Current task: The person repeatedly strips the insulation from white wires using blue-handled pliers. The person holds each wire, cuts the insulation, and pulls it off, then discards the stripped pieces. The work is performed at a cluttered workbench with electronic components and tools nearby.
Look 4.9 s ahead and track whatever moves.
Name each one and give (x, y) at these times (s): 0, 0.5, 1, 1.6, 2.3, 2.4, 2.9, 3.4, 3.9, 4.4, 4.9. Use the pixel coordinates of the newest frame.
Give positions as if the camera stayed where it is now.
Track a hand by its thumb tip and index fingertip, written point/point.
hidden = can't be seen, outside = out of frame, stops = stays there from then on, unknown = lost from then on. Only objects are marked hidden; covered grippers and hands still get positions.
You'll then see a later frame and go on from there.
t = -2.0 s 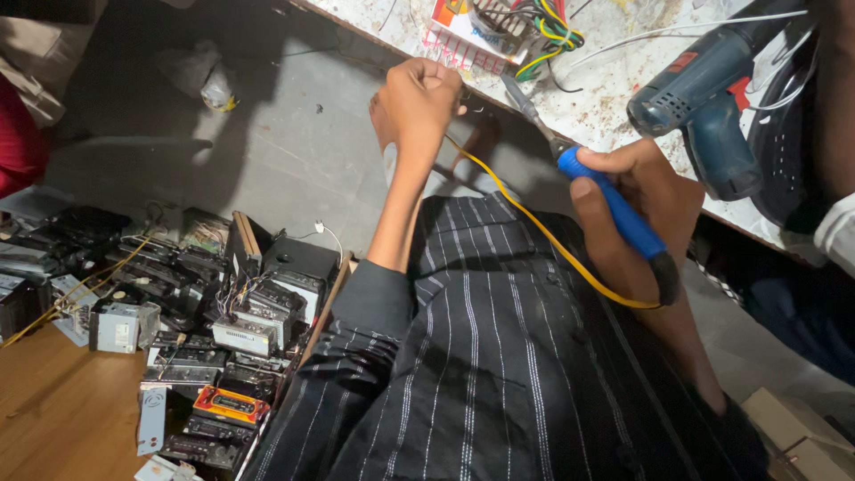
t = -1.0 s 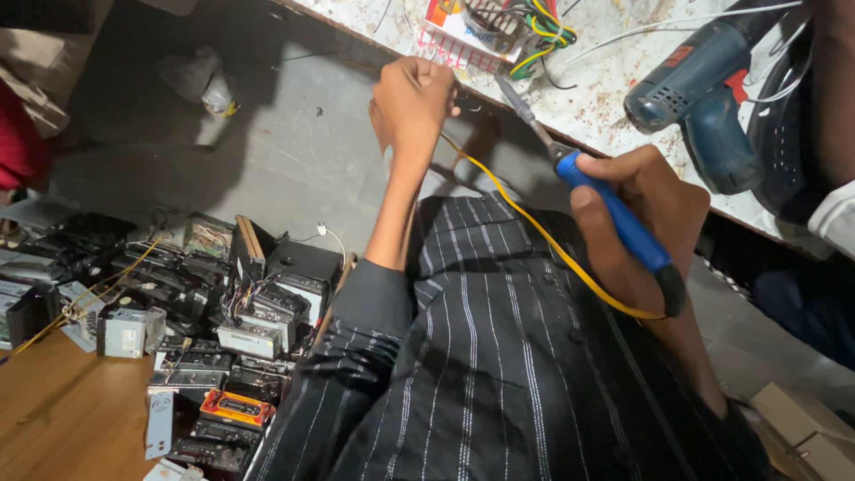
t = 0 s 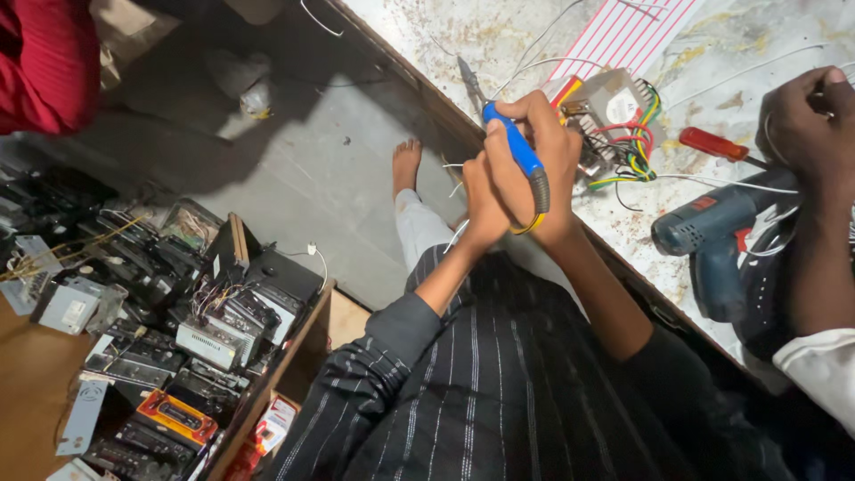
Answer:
blue-handled soldering iron: (505, 131) (501, 128) (563, 210) (612, 259) (598, 241) (598, 241) (596, 239) (594, 238) (604, 251) (624, 283) (630, 292)
short white wire: (454, 166) (456, 166) (458, 169) (467, 174) (470, 178) (469, 177) (468, 177) hidden hidden hidden hidden
left hand: (524, 158)/(520, 158) (527, 157)/(522, 155) (511, 153)/(515, 163) (530, 163)/(525, 168) stops
right hand: (496, 123)/(503, 116) (492, 122)/(499, 112) (556, 207)/(566, 191) (604, 250)/(611, 246) (592, 235)/(600, 230) (591, 235)/(599, 230) (589, 233)/(596, 228) (586, 232)/(594, 227) (598, 245)/(606, 238) (614, 275)/(621, 266) (620, 283)/(628, 275)

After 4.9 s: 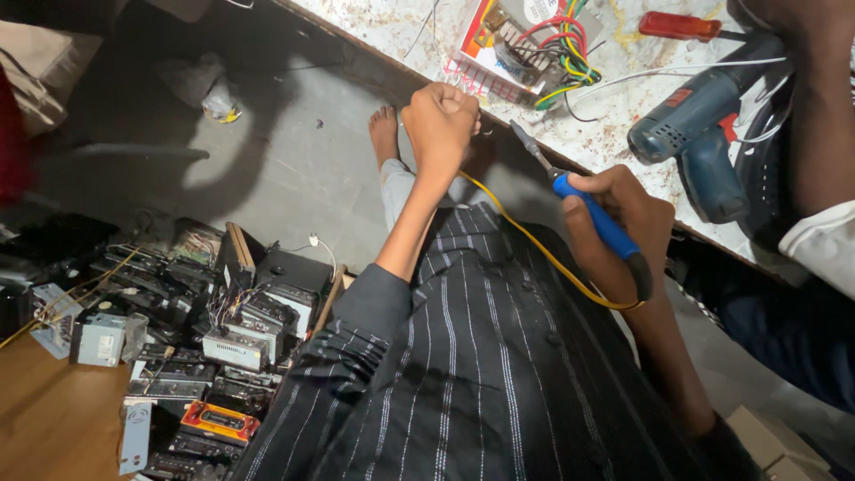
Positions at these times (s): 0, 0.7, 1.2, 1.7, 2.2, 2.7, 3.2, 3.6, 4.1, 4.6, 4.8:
blue-handled soldering iron: (583, 202) (589, 202) (641, 203) (657, 228) (670, 219) (565, 115) (556, 110) (562, 110) (608, 179) (627, 206) (622, 203)
short white wire: hidden (464, 114) (542, 151) stops
short white wire: hidden hidden hidden hidden outside (379, 42) (399, 51) (409, 48) (482, 42) (487, 85) (479, 106)
left hand: (469, 96)/(467, 103) (449, 144)/(447, 145) (402, 91)/(399, 98) outside outside (379, 51)/(379, 51) (400, 54)/(400, 55) (410, 51)/(410, 52) (481, 46)/(476, 48) (512, 67)/(505, 59) (508, 76)/(503, 70)
right hand: (569, 194)/(577, 184) (579, 199)/(589, 189) (630, 195)/(636, 178) (647, 223)/(647, 210) (663, 211)/(661, 198) (559, 104)/(560, 99) (552, 100)/(553, 94) (558, 101)/(558, 95) (606, 172)/(601, 163) (623, 203)/(621, 191) (618, 201)/(616, 190)

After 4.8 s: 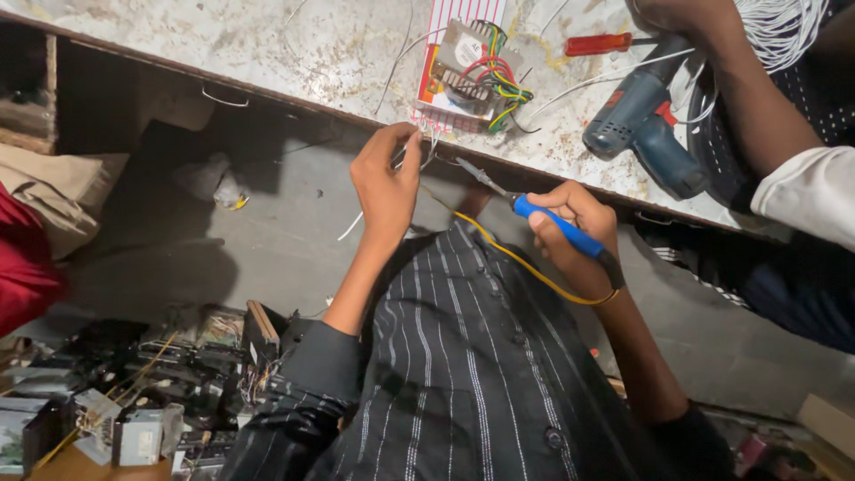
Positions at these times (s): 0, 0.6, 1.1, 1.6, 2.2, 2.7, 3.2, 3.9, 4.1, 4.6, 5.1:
blue-handled soldering iron: (541, 216) (541, 216) (542, 210) (540, 206) (517, 185) (515, 185) (510, 182) (504, 177) (508, 179) stops
short white wire: (398, 163) (406, 164) (380, 183) (417, 166) (419, 159) stops
left hand: (414, 135)/(411, 131) (432, 143)/(435, 144) (435, 147)/(436, 151) (427, 152)/(430, 153) (428, 147)/(431, 149) (430, 149)/(430, 147) stops
right hand: (536, 216)/(534, 206) (533, 214)/(534, 206) (535, 208)/(537, 198) (533, 204)/(534, 196) (511, 184)/(511, 178) (509, 185)/(511, 178) (504, 180)/(504, 174) (499, 176)/(499, 171) (502, 175)/(503, 170) stops

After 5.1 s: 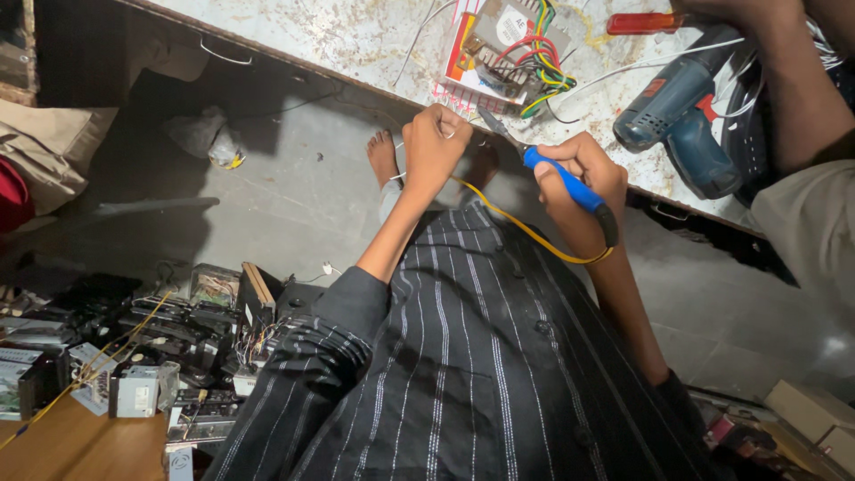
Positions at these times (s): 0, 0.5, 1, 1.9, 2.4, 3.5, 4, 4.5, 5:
blue-handled soldering iron: (548, 167) (544, 166) (542, 166) (538, 163) (536, 159) (578, 191) (586, 202) (422, 98) (409, 90)
short white wire: (449, 134) (450, 134) (449, 133) (448, 133) (448, 133) (449, 131) (442, 130) (401, 151) (403, 154)
right hand: (541, 165)/(545, 158) (538, 162)/(539, 156) (535, 162)/(536, 156) (532, 158)/(533, 155) (529, 152)/(533, 153) (572, 185)/(576, 179) (573, 199)/(578, 185) (410, 92)/(413, 84) (397, 85)/(404, 80)

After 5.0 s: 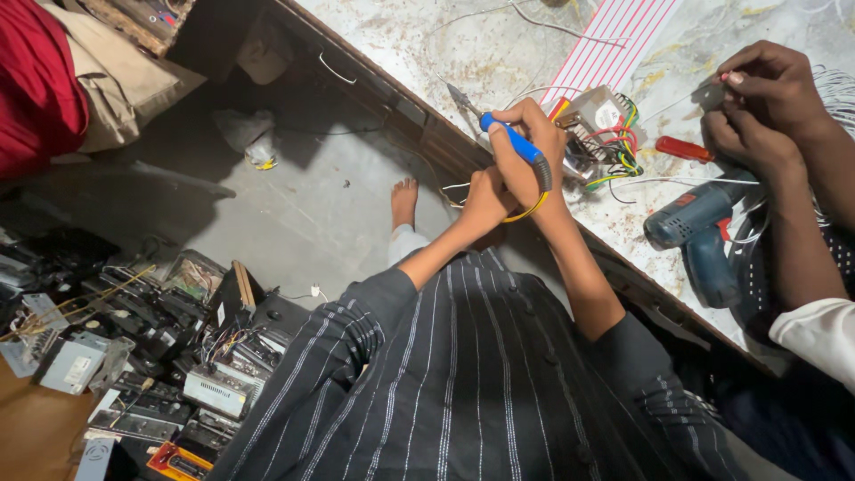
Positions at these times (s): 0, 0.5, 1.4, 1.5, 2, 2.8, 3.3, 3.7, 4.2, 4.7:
blue-handled soldering iron: (504, 134) (536, 156) (625, 265) (627, 265) (633, 268) (630, 258) (628, 254) (633, 253) stops
short white wire: (458, 186) (458, 185) (482, 171) (483, 172) (482, 164) (483, 168) (489, 168) (452, 194) (451, 189) (448, 187)
left hand: (521, 186)/(519, 177) (525, 183)/(519, 178) (497, 161)/(491, 161) (496, 161)/(490, 160) (494, 152)/(484, 155) (491, 153)/(485, 156) (500, 155)/(492, 159) (501, 158)/(498, 152) stops
right hand: (496, 127)/(501, 125) (530, 149)/(534, 138) (621, 263)/(628, 250) (625, 264)/(628, 250) (628, 266)/(631, 251) (623, 258)/(628, 245) (622, 252)/(623, 240) (625, 249)/(628, 238) stops

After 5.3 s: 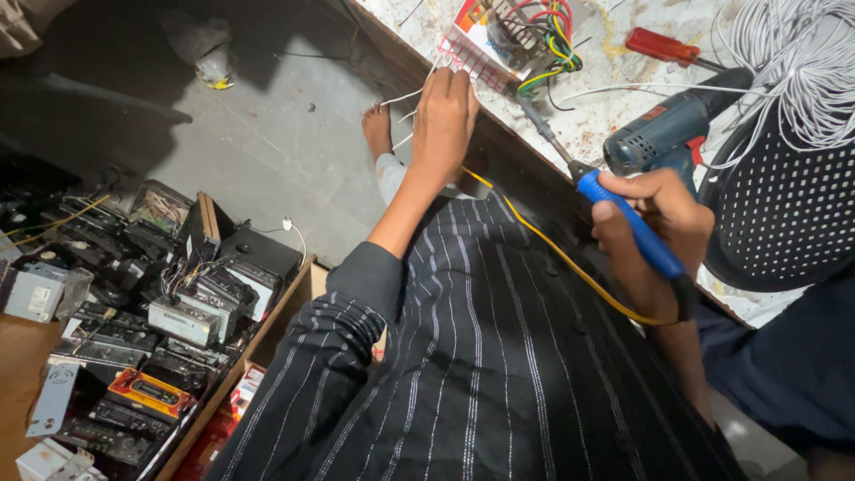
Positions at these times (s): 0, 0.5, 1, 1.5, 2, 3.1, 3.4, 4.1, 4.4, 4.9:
blue-handled soldering iron: (611, 206) (555, 155) (546, 149) (546, 147) (546, 146) (560, 165) (565, 170) (573, 175) (574, 178) (585, 184)
right hand: (601, 199)/(607, 185) (546, 149)/(550, 142) (539, 140)/(543, 137) (539, 138)/(542, 134) (539, 137)/(544, 134) (553, 156)/(556, 152) (558, 160)/(562, 157) (566, 167)/(570, 164) (568, 170)/(573, 164) (579, 174)/(581, 169)

